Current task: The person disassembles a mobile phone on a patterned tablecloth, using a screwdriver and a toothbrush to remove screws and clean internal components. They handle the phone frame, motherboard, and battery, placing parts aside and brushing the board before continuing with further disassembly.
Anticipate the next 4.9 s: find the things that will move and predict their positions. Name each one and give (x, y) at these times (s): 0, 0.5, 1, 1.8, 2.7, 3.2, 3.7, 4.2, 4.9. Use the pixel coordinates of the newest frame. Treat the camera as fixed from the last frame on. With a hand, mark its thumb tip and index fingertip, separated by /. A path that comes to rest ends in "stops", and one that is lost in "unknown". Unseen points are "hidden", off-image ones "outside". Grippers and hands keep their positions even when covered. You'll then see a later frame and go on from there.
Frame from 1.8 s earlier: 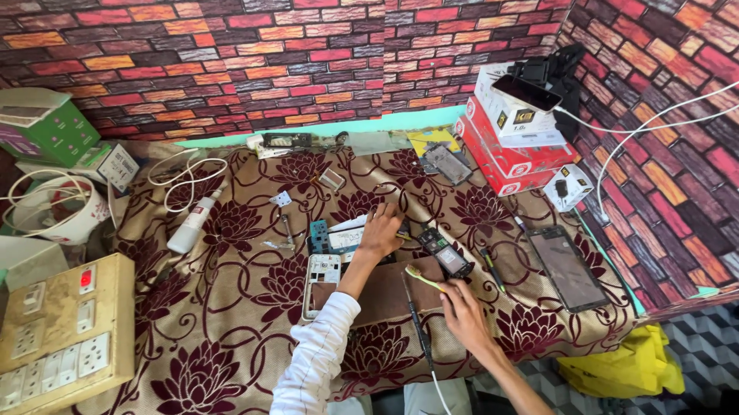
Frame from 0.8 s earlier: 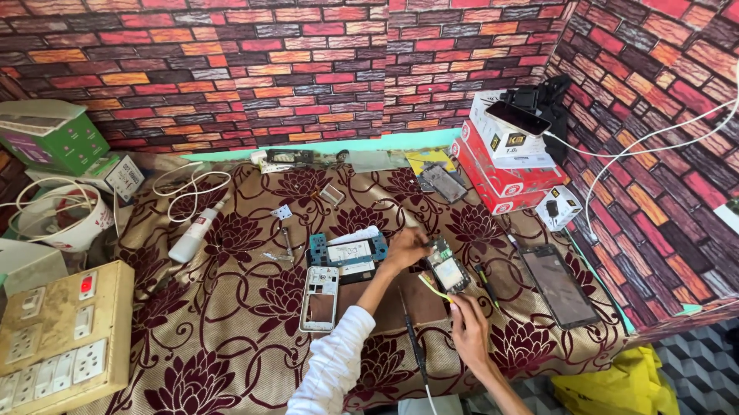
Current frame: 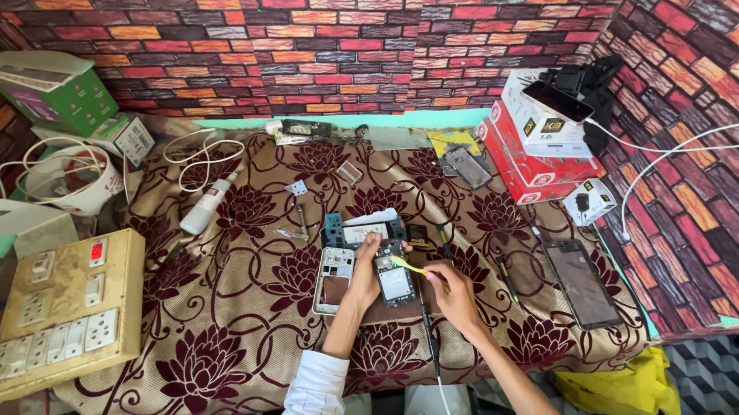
black phone body with exposed circuit board: (394, 274) (389, 281) (389, 282) (384, 279) (373, 272) (377, 278) (383, 285) stops
yellow toothbrush: (419, 271) (388, 271) (400, 267) (390, 307) (404, 326) (466, 298) (494, 301) stops
left hand: (379, 236)/(383, 241) (359, 234)/(404, 241) (355, 236)/(403, 244) (350, 237)/(386, 247) (330, 244)/(360, 242) (339, 236)/(368, 250) (358, 235)/(391, 253) (362, 237)/(395, 259) (367, 238)/(399, 257)
right hand: (430, 278)/(425, 270) (415, 289)/(405, 284) (430, 279)/(419, 269) (434, 295)/(418, 281) (437, 323)/(420, 307) (488, 290)/(483, 280) (454, 251)/(452, 242) (435, 245)/(435, 230) (443, 263)/(451, 236)

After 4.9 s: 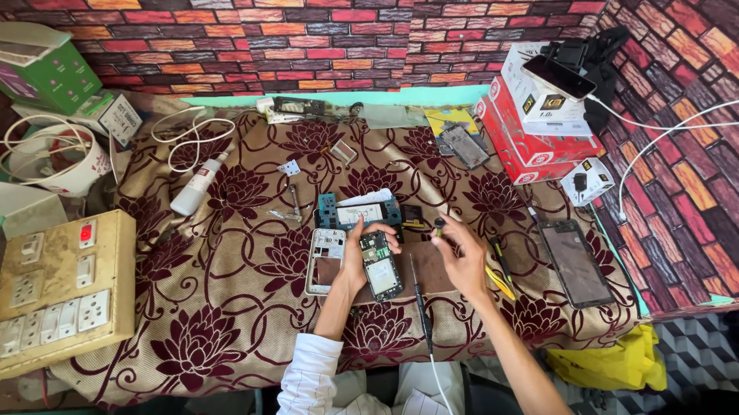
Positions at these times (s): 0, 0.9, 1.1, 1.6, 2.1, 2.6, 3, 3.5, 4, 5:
black and yellow-green screwdriver: (438, 229) (407, 263) (406, 264) (394, 283) (395, 283) (412, 280) (425, 279) (409, 288) stops
right hand: (436, 240)/(444, 213) (400, 274)/(412, 243) (397, 274)/(413, 245) (388, 292)/(405, 265) (388, 290)/(409, 264) (395, 281)/(402, 274) (407, 273)/(407, 264) (399, 279)/(397, 268) stops

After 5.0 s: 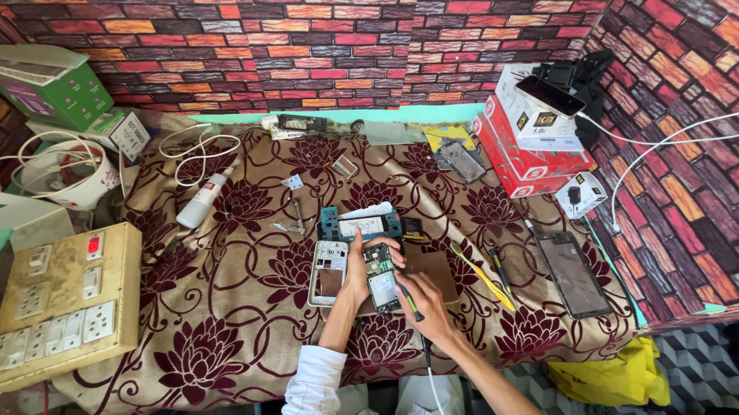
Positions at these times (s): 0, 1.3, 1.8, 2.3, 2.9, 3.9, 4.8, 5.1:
black and yellow-green screwdriver: (409, 301) (396, 309) (401, 314) (403, 311) (401, 314) (409, 308) (399, 309) (409, 311)
right hand: (398, 290)/(396, 276) (382, 301)/(377, 284) (388, 301)/(383, 289) (390, 296)/(385, 285) (386, 299)/(383, 288) (395, 298)/(391, 287) (390, 296)/(387, 285) (395, 298)/(391, 288)

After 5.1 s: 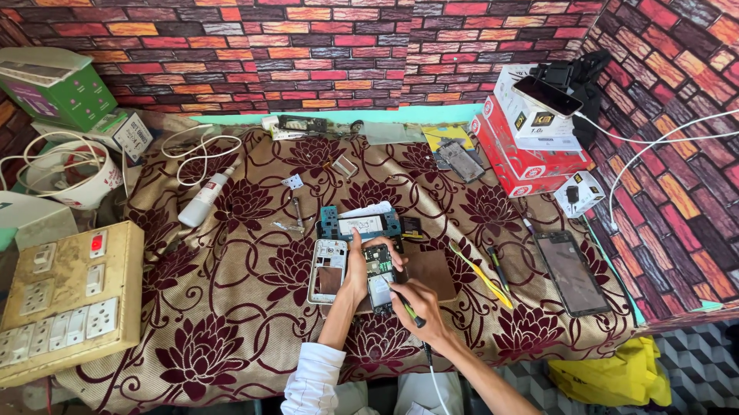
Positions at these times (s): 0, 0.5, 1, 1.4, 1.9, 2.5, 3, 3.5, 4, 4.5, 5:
black phone body with exposed circuit board: (380, 277) (379, 276) (380, 275) (378, 276) (381, 279) (382, 279) (380, 278) (377, 276) (388, 263) (382, 272) (382, 275)
black and yellow-green screwdriver: (409, 309) (403, 309) (398, 300) (400, 309) (410, 290) (414, 301) (419, 314) (435, 316) (416, 302) (410, 297) (403, 281)
left hand: (350, 228)/(390, 251) (350, 228)/(389, 249) (351, 229)/(389, 250) (349, 227)/(388, 250) (351, 227)/(394, 248) (352, 228)/(393, 249) (349, 228)/(390, 249) (345, 229)/(384, 246) (375, 233)/(384, 229) (375, 233)/(385, 233) (357, 229)/(391, 230)
right hand: (396, 296)/(391, 287) (390, 295)/(387, 284) (390, 287)/(387, 275) (389, 295)/(385, 283) (398, 278)/(395, 267) (402, 288)/(400, 277) (407, 303)/(402, 294) (416, 306)/(411, 303) (398, 290)/(397, 274) (399, 282)/(396, 267) (393, 270)/(396, 263)

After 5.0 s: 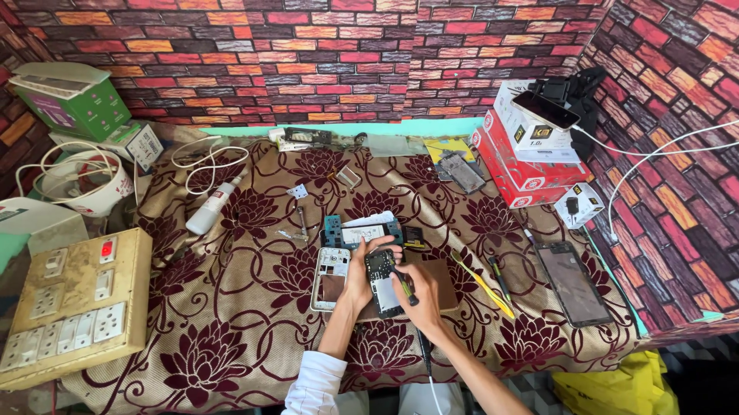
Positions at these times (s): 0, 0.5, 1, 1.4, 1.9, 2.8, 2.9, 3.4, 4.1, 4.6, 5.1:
black and yellow-green screwdriver: (405, 288) (400, 295) (397, 321) (405, 313) (421, 322) (445, 300) (459, 293) (462, 287) stops
black soldering iron with white cord: (424, 342) (424, 342) (424, 342) (424, 342) (424, 342) (424, 342) (424, 342) (424, 342) (466, 327) (447, 302) (443, 301)
right hand: (395, 277)/(398, 271) (389, 282)/(392, 278) (384, 309)/(386, 307) (389, 307)/(388, 305) (407, 312)/(407, 312) (432, 291)/(431, 289) (447, 283)/(445, 279) (470, 326)/(450, 293) (433, 337)/(448, 338) (426, 313)/(424, 301) (432, 311)/(425, 299)

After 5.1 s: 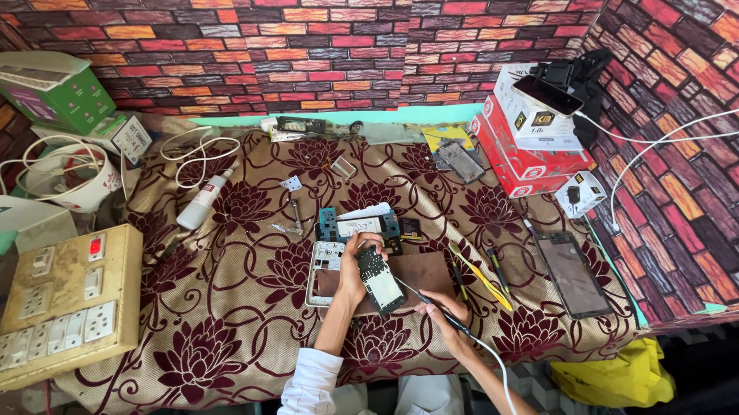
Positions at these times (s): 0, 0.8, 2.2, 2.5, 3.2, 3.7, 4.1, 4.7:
black phone body with exposed circuit board: (380, 280) (380, 282) (381, 282) (380, 283) (364, 290) (404, 294) (395, 302) (392, 296)
black soldering iron with white cord: (440, 309) (438, 317) (424, 319) (440, 311) (448, 305) (457, 313) (454, 319) (447, 314)
left hand: (355, 231)/(377, 241) (355, 234)/(378, 243) (355, 232)/(379, 244) (356, 233)/(380, 241) (353, 244)/(358, 261) (384, 277)/(391, 273) (398, 315)/(385, 288) (390, 312)/(381, 289)
right hand: (429, 305)/(422, 293) (425, 308)/(420, 297) (410, 311)/(409, 296) (428, 303)/(424, 288) (439, 297)/(434, 283) (440, 297)/(436, 280) (434, 300)/(434, 282) (432, 304)/(435, 288)

